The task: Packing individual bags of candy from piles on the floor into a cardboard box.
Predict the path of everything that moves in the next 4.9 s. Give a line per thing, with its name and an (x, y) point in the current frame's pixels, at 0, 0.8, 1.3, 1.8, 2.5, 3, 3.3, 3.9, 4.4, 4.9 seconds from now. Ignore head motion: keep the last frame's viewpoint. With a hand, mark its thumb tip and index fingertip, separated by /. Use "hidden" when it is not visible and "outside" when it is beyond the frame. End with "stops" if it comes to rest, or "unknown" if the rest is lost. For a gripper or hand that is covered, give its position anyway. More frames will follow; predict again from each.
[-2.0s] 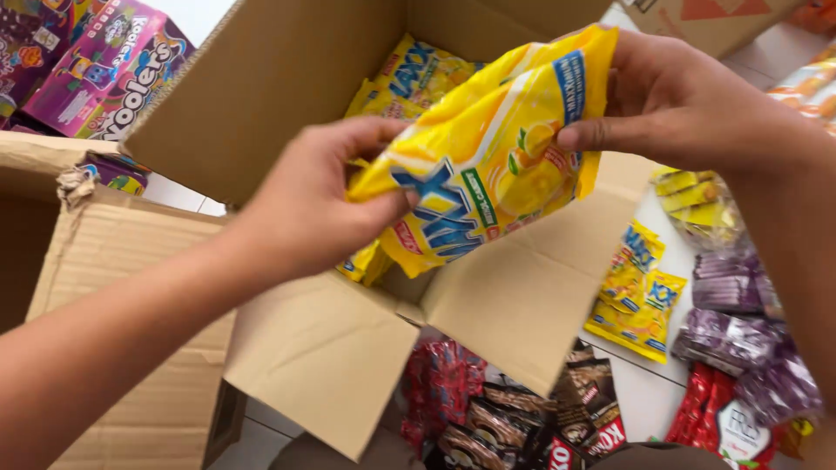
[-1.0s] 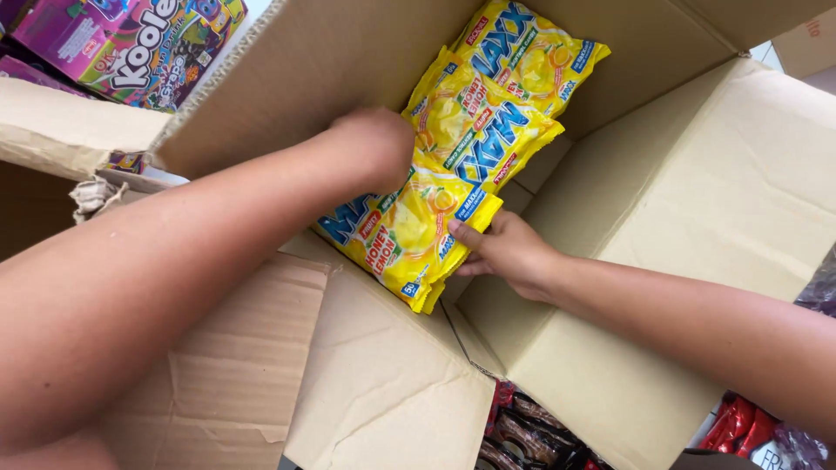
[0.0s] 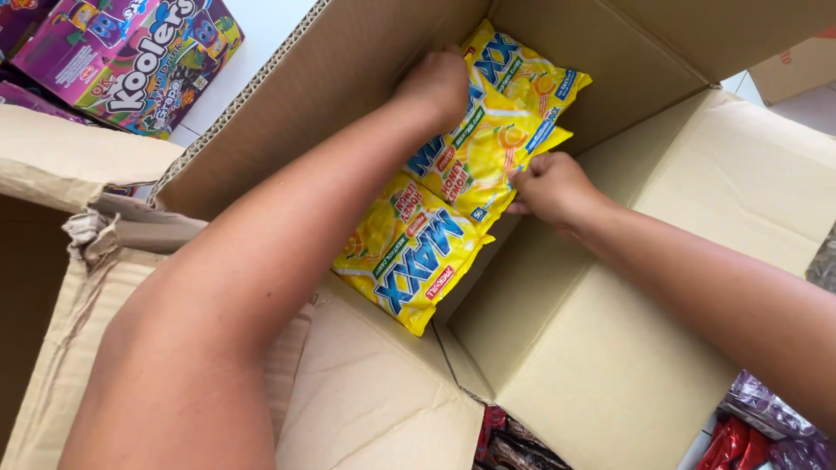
yellow Maxx candy bag: (486, 150) (447, 144) stops
pair of yellow Maxx candy bags: (690, 349) (690, 349) (690, 349) (659, 310) (684, 366) (676, 372) (684, 393) (759, 434) outside outside
left hand: (448, 95)/(450, 67) (685, 233)/(676, 224) outside (629, 336)/(633, 318) (692, 373)/(693, 340) (687, 364)/(681, 327) (692, 367)/(658, 339) (732, 392)/(671, 372) outside/(790, 431) outside/(714, 410)
right hand: (508, 170)/(503, 181) (661, 312)/(644, 281) (805, 429)/(805, 405) (646, 399)/(658, 381) (649, 410)/(653, 402) (647, 406)/(640, 397) (678, 420)/(666, 403) (776, 439)/(732, 408) outside outside

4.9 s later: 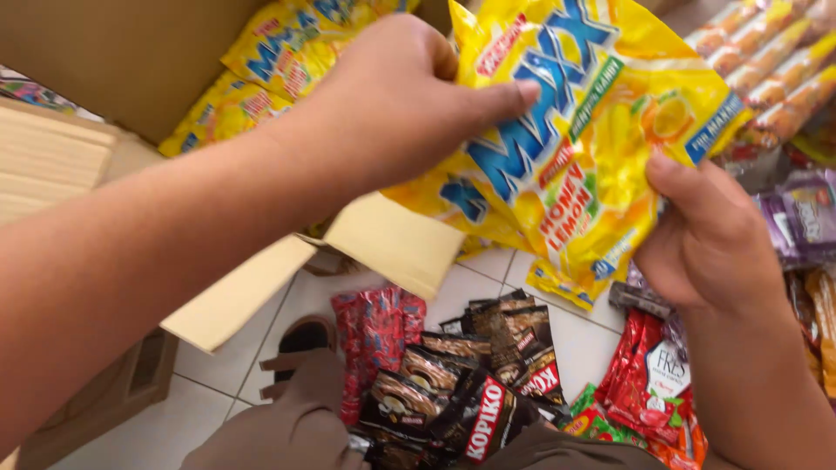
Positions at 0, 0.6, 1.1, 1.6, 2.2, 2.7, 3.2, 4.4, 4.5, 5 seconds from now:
pair of yellow Maxx candy bags: (581, 144) outside (400, 4) (395, 8) (346, 59) (278, 26) stops
yellow Maxx candy bag: (617, 270) (617, 270) (617, 270) (617, 270) (617, 270) (617, 270) (617, 270) (579, 267) (580, 269) (581, 259)
left hand: (527, 106)/(454, 124) outside outside (369, 3)/(361, 3) (310, 65)/(307, 33) (360, 6)/(346, 2) (668, 148)/(664, 137) (555, 257)/(537, 232) (563, 263)/(549, 231) (586, 233)/(561, 221)
right hand: (655, 152)/(615, 99) outside (419, 13)/(417, 15) (415, 25)/(422, 21) (368, 60)/(375, 67) (382, 9)/(391, 34) (686, 106)/(662, 99) (577, 301)/(603, 293) (569, 302)/(592, 297) (587, 269)/(590, 270)

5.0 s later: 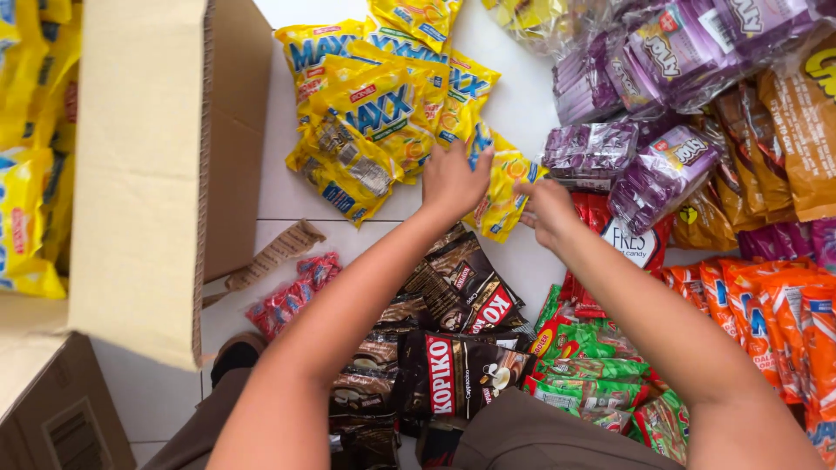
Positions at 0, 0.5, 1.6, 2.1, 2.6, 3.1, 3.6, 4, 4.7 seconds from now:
yellow Maxx candy bag: (499, 185) outside (4, 214) (79, 202) (39, 220) outside stops
yellow Maxx candy bag: (344, 167) (344, 167) (344, 167) (344, 167) (344, 167) (344, 167) (344, 167) (360, 180) (379, 227)
left hand: (492, 156)/(464, 149) (548, 91)/outside outside outside outside (318, 24)/outside (439, 154)/(388, 128) (371, 140)/(333, 156) (353, 227)/(326, 222)
right hand: (517, 186)/(522, 184) (447, 46)/(376, 6) (4, 176)/(13, 168) (72, 195)/(82, 175) (69, 205)/(84, 186) (303, 23)/(294, 6) (435, 168)/(426, 163) (396, 198)/(397, 189) (407, 233)/(414, 231)

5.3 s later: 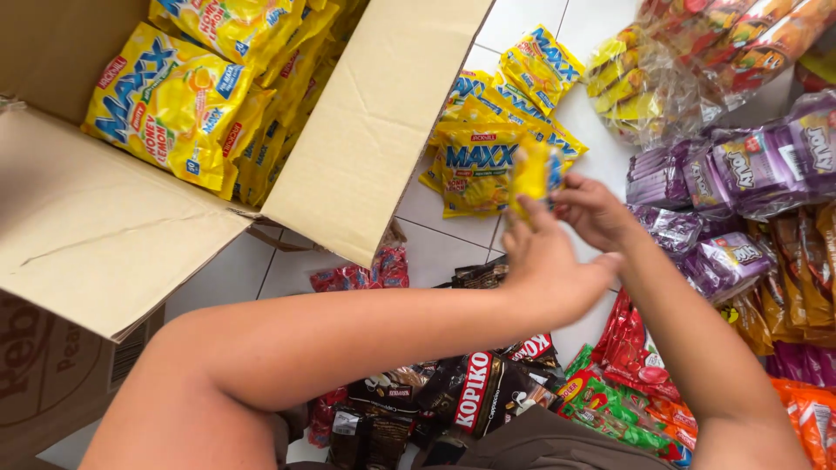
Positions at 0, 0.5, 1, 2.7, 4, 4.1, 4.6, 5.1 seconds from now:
yellow Maxx candy bag: (536, 176) (569, 27) outside hidden hidden hidden hidden hidden
pair of yellow Maxx candy bags: (481, 167) (481, 167) (481, 167) (481, 167) (479, 198) (481, 193) (474, 201) (512, 198)
left hand: (619, 259)/(516, 195) outside outside unknown
right hand: (555, 194)/(543, 181) (689, 28)/(661, 28) outside (578, 111)/(591, 103) (501, 220)/(513, 217) (501, 216)/(511, 215) (489, 212)/(511, 203) (530, 201)/(531, 202)

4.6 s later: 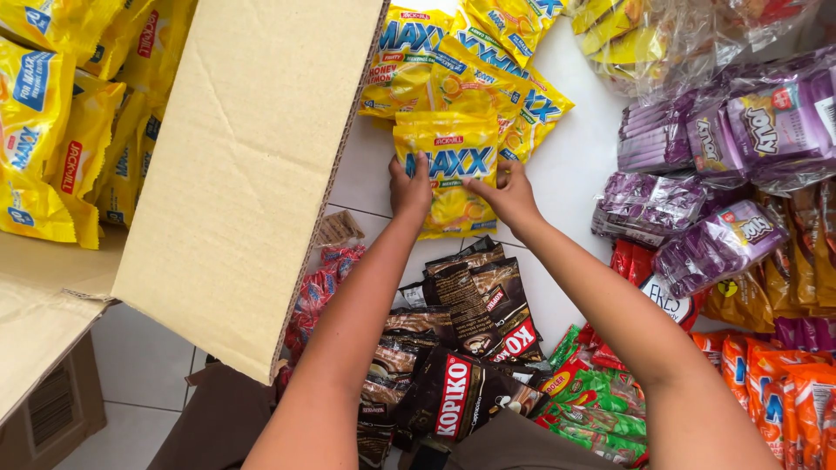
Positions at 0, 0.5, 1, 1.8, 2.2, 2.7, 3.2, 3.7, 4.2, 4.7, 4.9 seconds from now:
pair of yellow Maxx candy bags: (448, 174) (489, 174) (702, 140) hidden (85, 24) (245, 135) (275, 177) hidden hidden hidden hidden
left hand: (423, 154)/(405, 155) (456, 145)/(432, 150) (637, 122)/(527, 23) unknown
right hand: (467, 183)/(493, 167) (513, 175)/(515, 173) (782, 122)/(727, 108) unknown

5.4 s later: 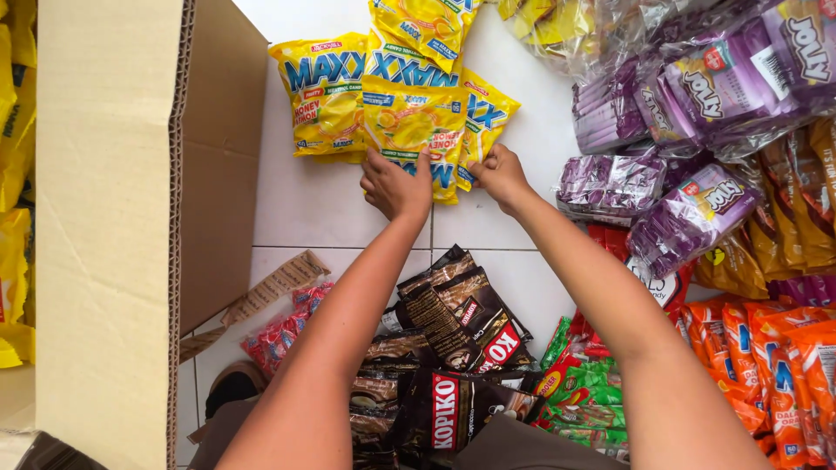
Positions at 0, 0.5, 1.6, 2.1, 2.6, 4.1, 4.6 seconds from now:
pair of yellow Maxx candy bags: (413, 137) (461, 178) (600, 142) (404, 75) hidden (241, 156) hidden
left hand: (428, 153)/(365, 150) (458, 175)/(409, 174) (572, 118)/(496, 94) (257, 36)/outside unknown
right hand: (469, 163)/(475, 156) (496, 210)/(488, 192) (626, 180)/(604, 112) unknown

